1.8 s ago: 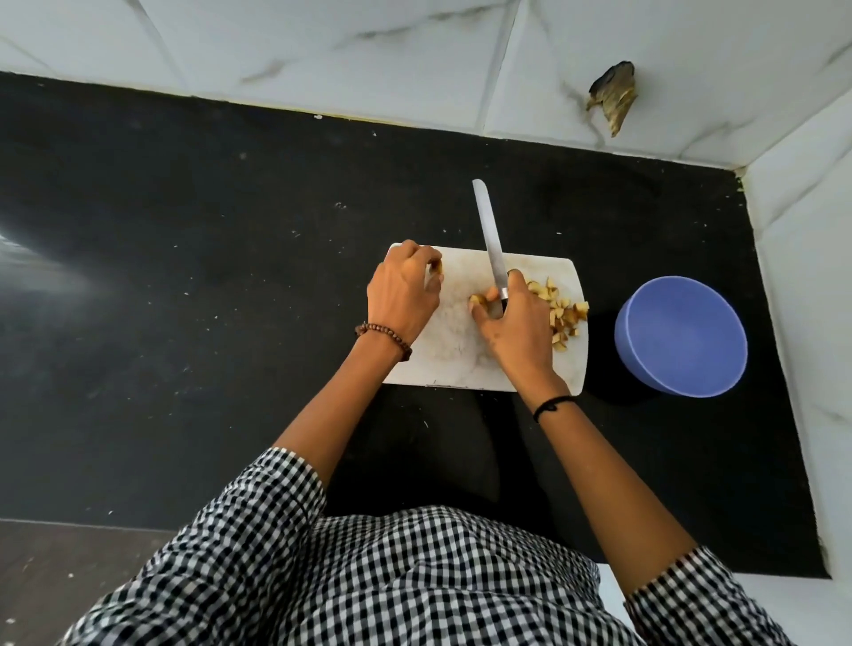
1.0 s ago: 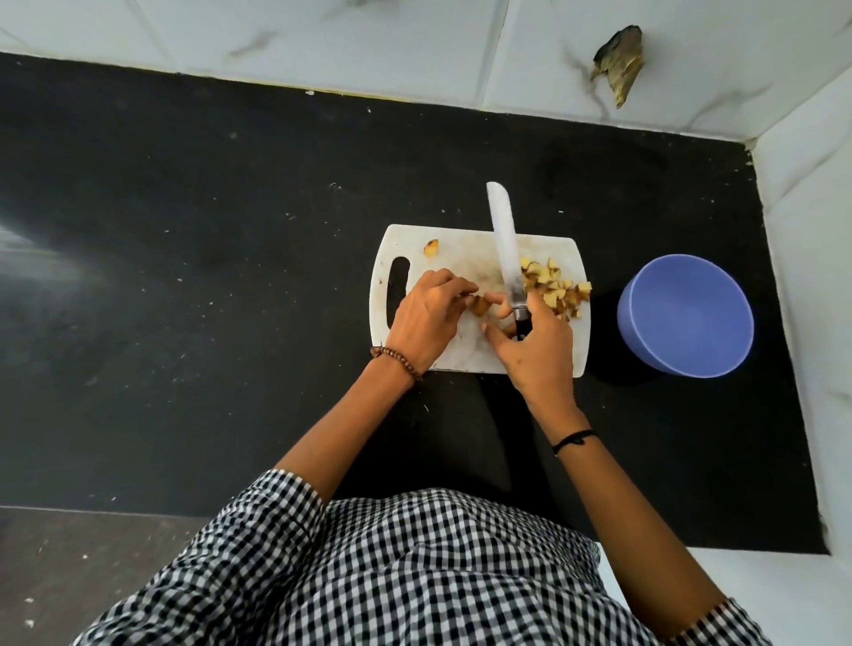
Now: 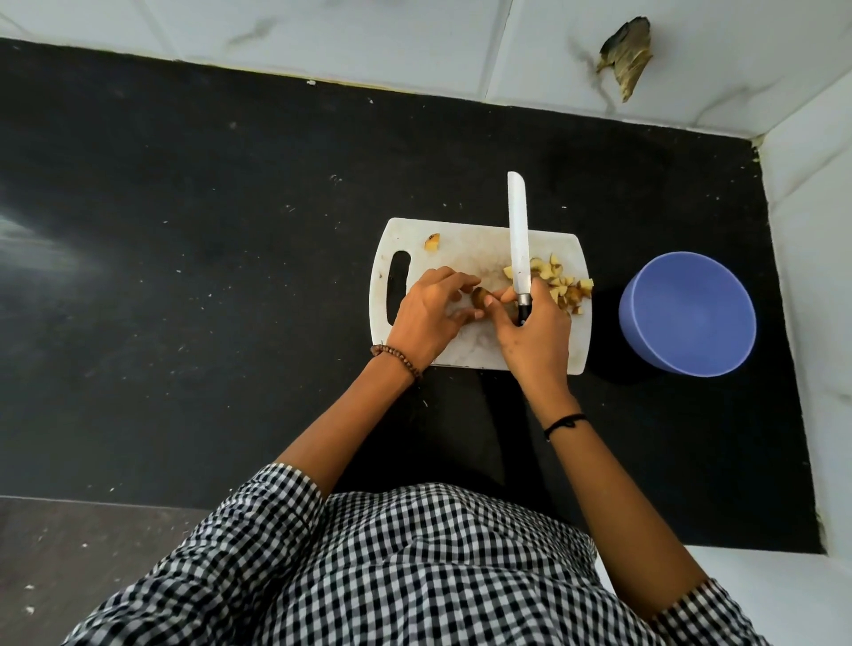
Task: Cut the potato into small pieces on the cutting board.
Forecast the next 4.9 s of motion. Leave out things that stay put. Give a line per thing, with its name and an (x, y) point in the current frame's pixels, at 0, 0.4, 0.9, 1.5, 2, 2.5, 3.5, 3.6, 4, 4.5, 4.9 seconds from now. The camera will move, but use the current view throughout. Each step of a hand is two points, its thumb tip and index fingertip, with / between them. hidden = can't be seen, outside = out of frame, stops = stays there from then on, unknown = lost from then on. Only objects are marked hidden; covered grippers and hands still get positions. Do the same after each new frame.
black-handled kitchen knife: (520, 266) (530, 269) (508, 297) (507, 307) (498, 289) (502, 326) (518, 279) (511, 274) (499, 269) (499, 266) (507, 298)
left hand: (476, 311)/(476, 281) (474, 303)/(476, 285) (485, 299)/(486, 285) (484, 298)/(489, 293) (480, 301)/(488, 294) (478, 298)/(483, 288) (474, 300)/(485, 284) (475, 296)/(484, 282) (476, 297)/(476, 284) (478, 298)/(481, 287) (483, 302)/(480, 291)
right hand: (487, 295)/(506, 293) (487, 292)/(504, 295) (510, 314)/(508, 306) (505, 336)/(524, 294) (496, 309)/(515, 270) (500, 356)/(517, 308) (505, 303)/(513, 302) (499, 298)/(507, 291) (483, 290)/(496, 285) (485, 296)/(500, 281) (508, 315)/(503, 318)

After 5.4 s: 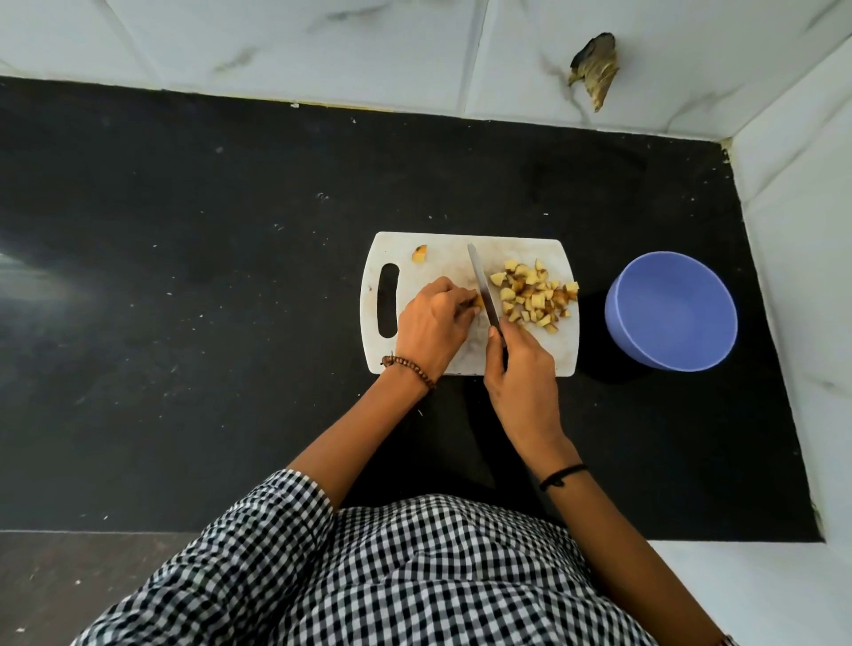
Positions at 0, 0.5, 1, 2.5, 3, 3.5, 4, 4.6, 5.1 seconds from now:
black-handled kitchen knife: (491, 312) (490, 313) (487, 313) (507, 362) (514, 349) (485, 355) (481, 341) (484, 311) (494, 326)
small potato slice: (419, 253) (419, 253) (419, 253) (419, 253) (419, 253) (419, 253) (419, 253) (424, 253) (461, 296)
left hand: (475, 306)/(472, 294) (477, 302)/(473, 299) (469, 308)/(474, 304) (470, 299)/(471, 299) (464, 303)/(469, 299) (441, 300)/(446, 284) (427, 291)/(425, 277) (429, 252)/(420, 243) (466, 304)/(457, 286)
right hand: (493, 330)/(491, 319) (491, 333)/(494, 316) (487, 341)/(504, 310) (511, 385)/(521, 356) (517, 364)/(523, 346) (489, 367)/(490, 374) (488, 357)/(489, 365) (487, 328)/(486, 336) (497, 340)/(493, 350)

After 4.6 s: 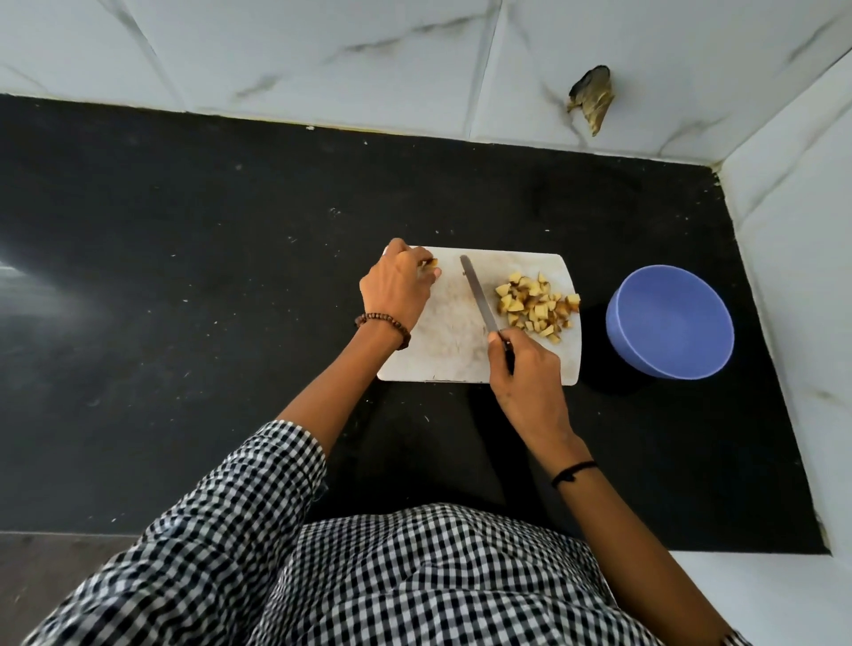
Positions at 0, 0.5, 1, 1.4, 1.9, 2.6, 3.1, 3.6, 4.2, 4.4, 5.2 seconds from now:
black-handled kitchen knife: (490, 320) (500, 334) (490, 330) (484, 330) (476, 319) (501, 359) (507, 350) (489, 348) (500, 366) (512, 357) (508, 327)
small potato slice: (431, 265) (467, 306) (465, 306) (462, 306) (463, 303) (463, 305) (465, 305) (458, 304) (464, 304) (471, 288) (467, 283)
left hand: (437, 263)/(428, 255) (472, 313)/(463, 296) (466, 307)/(462, 300) (464, 310)/(462, 306) (464, 312)/(463, 305) (461, 311)/(460, 305) (462, 310)/(457, 302) (460, 311)/(459, 299) (457, 307)/(453, 299) (459, 312)/(455, 300) (464, 281)/(459, 273)
right hand: (493, 336)/(492, 344) (502, 347)/(499, 357) (495, 341)/(491, 334) (488, 347)/(488, 326) (479, 337)/(489, 310) (510, 369)/(509, 347) (515, 360)/(507, 358) (488, 355)/(492, 331) (509, 382)/(507, 362) (521, 375)/(511, 369) (513, 336)/(506, 344)

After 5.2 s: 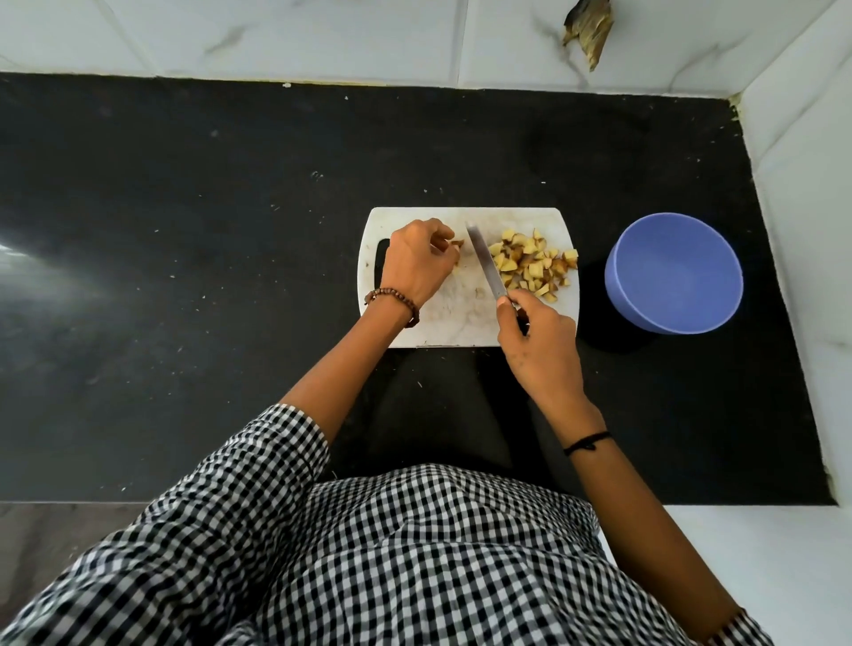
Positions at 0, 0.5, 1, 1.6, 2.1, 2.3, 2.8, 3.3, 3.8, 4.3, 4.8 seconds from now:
black-handled kitchen knife: (498, 288) (482, 277) (471, 273) (494, 303) (508, 288) (509, 287) (491, 300) (481, 305) (476, 308) (496, 329) (482, 310)
small potato slice: (457, 244) (457, 246) (456, 247) (458, 247) (454, 265) (455, 267) (461, 264) (458, 262) (455, 255) (461, 264) hidden
left hand: (453, 242)/(448, 233) (452, 248)/(452, 239) (452, 249)/(452, 238) (429, 250)/(440, 233) (457, 272)/(456, 258) (460, 267)/(451, 263) (458, 267)/(455, 256) (449, 260)/(452, 253) (451, 260)/(452, 254) (451, 260)/(452, 257) (429, 257)/(435, 246)
right hand: (503, 297)/(496, 306) (489, 287)/(482, 294) (472, 287)/(481, 259) (500, 321)/(493, 315) (513, 302)/(508, 293) (515, 303)/(510, 293) (499, 314)/(489, 312) (482, 315)/(487, 296) (473, 324)/(484, 297) (493, 351)/(496, 331) (479, 328)/(480, 317)

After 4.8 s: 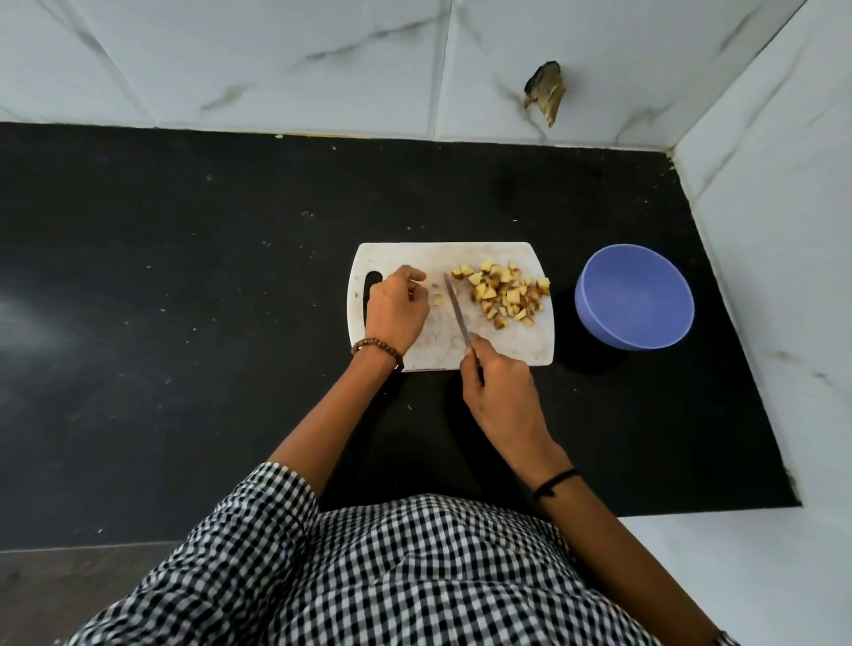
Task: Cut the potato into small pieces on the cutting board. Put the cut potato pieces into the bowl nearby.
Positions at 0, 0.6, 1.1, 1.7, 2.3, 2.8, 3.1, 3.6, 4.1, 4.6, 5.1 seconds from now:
black-handled kitchen knife: (466, 334) (484, 333) (442, 317) (432, 322) (440, 318) stops
bunch of diced potato: (506, 292) (506, 292) (506, 292) (506, 292) (502, 289) (515, 271) (521, 269) (530, 265) (608, 235) (660, 295) (650, 296)
left hand: (416, 286)/(421, 276) (416, 290)/(421, 277) (408, 288)/(413, 276) (409, 294)/(414, 282) (462, 283)/(470, 271) (506, 261)/(500, 255) (514, 257)/(516, 254) (512, 236)/(528, 240) (582, 206)/(607, 211) (632, 249)/(664, 265) (608, 202)/(631, 225)
right hand: (465, 349)/(465, 339) (487, 348)/(489, 356) (441, 313)/(439, 330) (427, 310)/(432, 317) (499, 295)/(519, 272) (521, 282)/(521, 261) (526, 265)/(517, 252) (540, 248)/(525, 242) (630, 234)/(610, 215) (678, 272)/(654, 262) (637, 226)/(621, 227)

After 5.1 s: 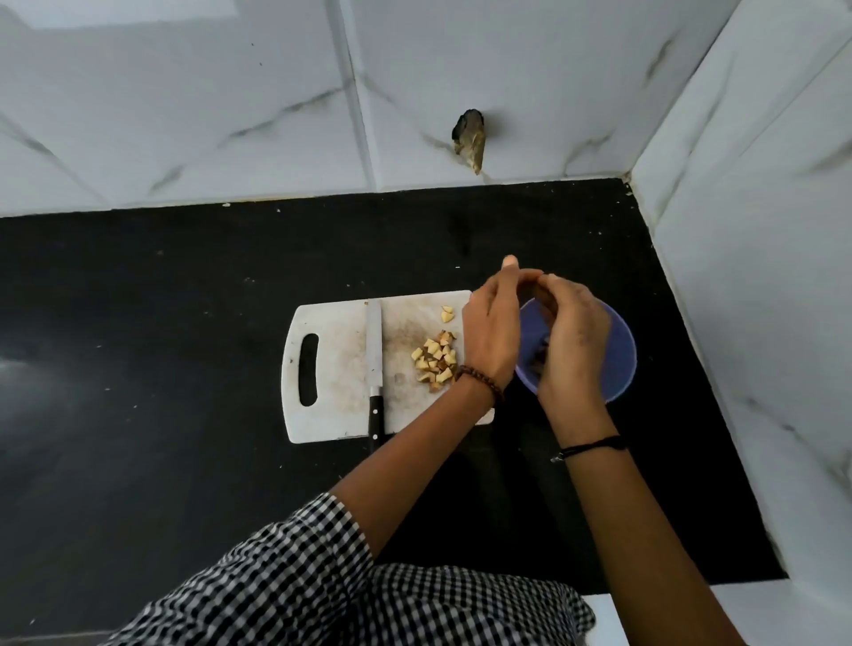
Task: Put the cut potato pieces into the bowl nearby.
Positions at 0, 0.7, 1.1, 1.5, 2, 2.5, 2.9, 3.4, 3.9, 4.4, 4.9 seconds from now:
bunch of diced potato: (435, 360) (440, 360) (438, 359) (434, 360) (441, 353) (468, 319) (566, 340) (550, 359) stops
left hand: (512, 261)/(545, 279) (414, 293)/(440, 303) (417, 353)/(423, 321) (420, 389)/(423, 333) (424, 368)/(432, 346) (447, 337)/(454, 313) (538, 348)/(545, 335) (518, 337)/(530, 324) (403, 347)/(411, 336) (437, 357)/(443, 351) (499, 363)/(505, 354)
right hand: (551, 280)/(537, 281) (438, 324)/(426, 315) (428, 385)/(446, 328) (427, 396)/(446, 324) (430, 376)/(434, 340) (448, 343)/(458, 305) (545, 365)/(550, 335) (549, 343)/(542, 313) (458, 354)/(444, 338) (447, 352)/(446, 343) (538, 350)/(547, 353)

